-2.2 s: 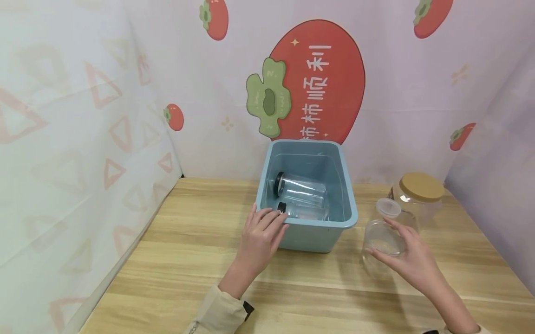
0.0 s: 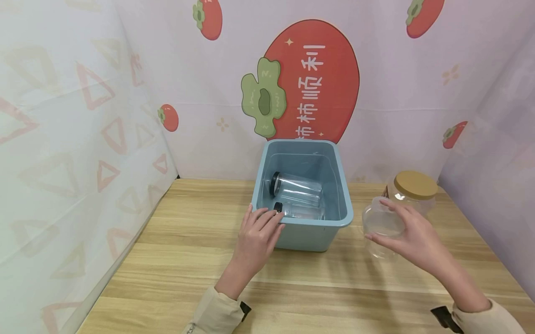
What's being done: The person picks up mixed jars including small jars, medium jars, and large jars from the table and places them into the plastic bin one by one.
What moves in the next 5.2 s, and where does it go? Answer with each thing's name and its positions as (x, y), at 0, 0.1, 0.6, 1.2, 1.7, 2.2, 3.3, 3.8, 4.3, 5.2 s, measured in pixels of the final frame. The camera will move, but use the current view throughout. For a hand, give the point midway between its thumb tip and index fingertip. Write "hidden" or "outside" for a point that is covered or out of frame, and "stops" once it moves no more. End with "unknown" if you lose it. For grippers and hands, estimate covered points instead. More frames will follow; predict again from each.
wide clear jar with transparent lid: (381, 231) (381, 230) (385, 226) (386, 221) (388, 217) (388, 212) (387, 201) (387, 194) (385, 187) (382, 180)
right hand: (376, 220) (376, 219) (380, 215) (380, 210) (381, 205) (381, 200) (378, 189) (378, 183) (374, 176) (372, 168)

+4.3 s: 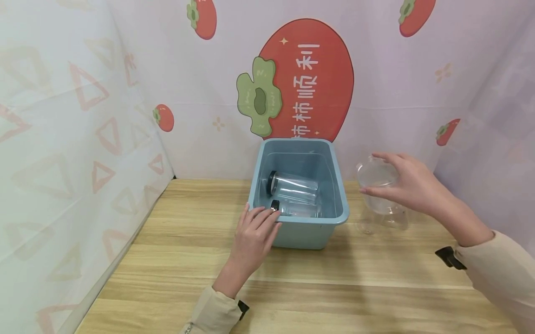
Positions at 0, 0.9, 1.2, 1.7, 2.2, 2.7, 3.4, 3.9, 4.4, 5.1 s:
wide clear jar with transparent lid: (380, 185) (378, 178) (374, 175) (366, 173) (359, 170) (349, 167) (336, 162) (332, 161) (323, 161) (318, 160)
right hand: (369, 174) (367, 166) (364, 164) (356, 163) (347, 158) (339, 155) (324, 152) (319, 150) (312, 149) (305, 151)

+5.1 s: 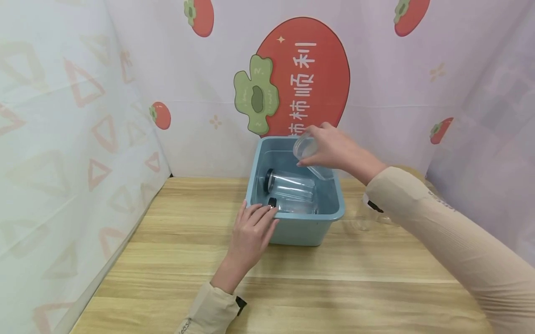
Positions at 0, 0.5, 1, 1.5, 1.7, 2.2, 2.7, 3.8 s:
wide clear jar with transparent lid: (315, 157) (312, 157) (310, 157) (306, 157) (304, 157) (298, 163) (302, 168) (302, 168)
right hand: (303, 149) (300, 148) (297, 147) (292, 146) (289, 146) (292, 142) (307, 138) (343, 146)

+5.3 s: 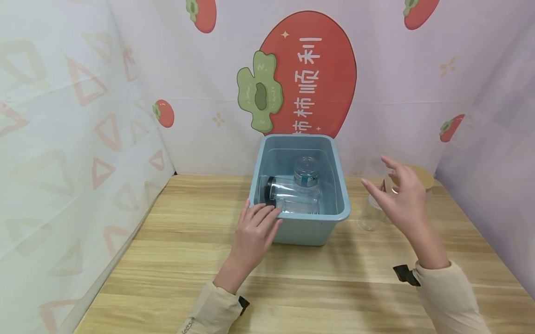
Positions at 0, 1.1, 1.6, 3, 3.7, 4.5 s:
right hand: (375, 171) (375, 183) (377, 188) (372, 198) stops

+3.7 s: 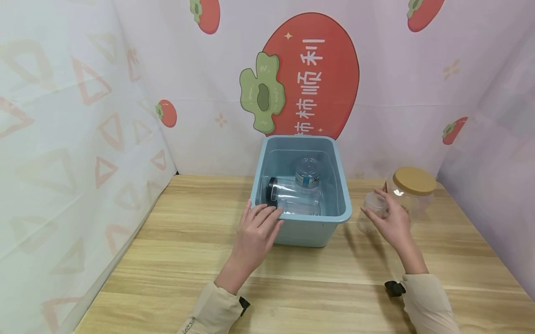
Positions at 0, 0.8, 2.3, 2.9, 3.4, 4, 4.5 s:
slim clear jar with frosted white lid: (371, 212) (372, 213) (376, 208) (377, 204) (379, 199) (380, 195) (382, 190)
right hand: (372, 200) (372, 199) (375, 195) (375, 191) (376, 187) (377, 183) (376, 178)

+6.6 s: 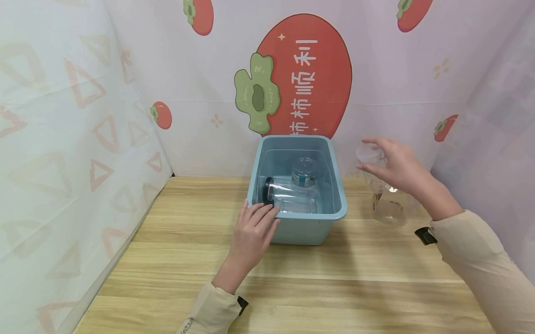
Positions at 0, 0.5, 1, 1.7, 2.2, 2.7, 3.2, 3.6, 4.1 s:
slim clear jar with frosted white lid: (372, 167) (368, 162) (362, 157) (354, 153) (348, 151) (340, 150) (333, 151) (326, 152) (318, 154)
right hand: (363, 155) (358, 150) (350, 144) (343, 140) (335, 138) (327, 139) (320, 140) (315, 142) (306, 143)

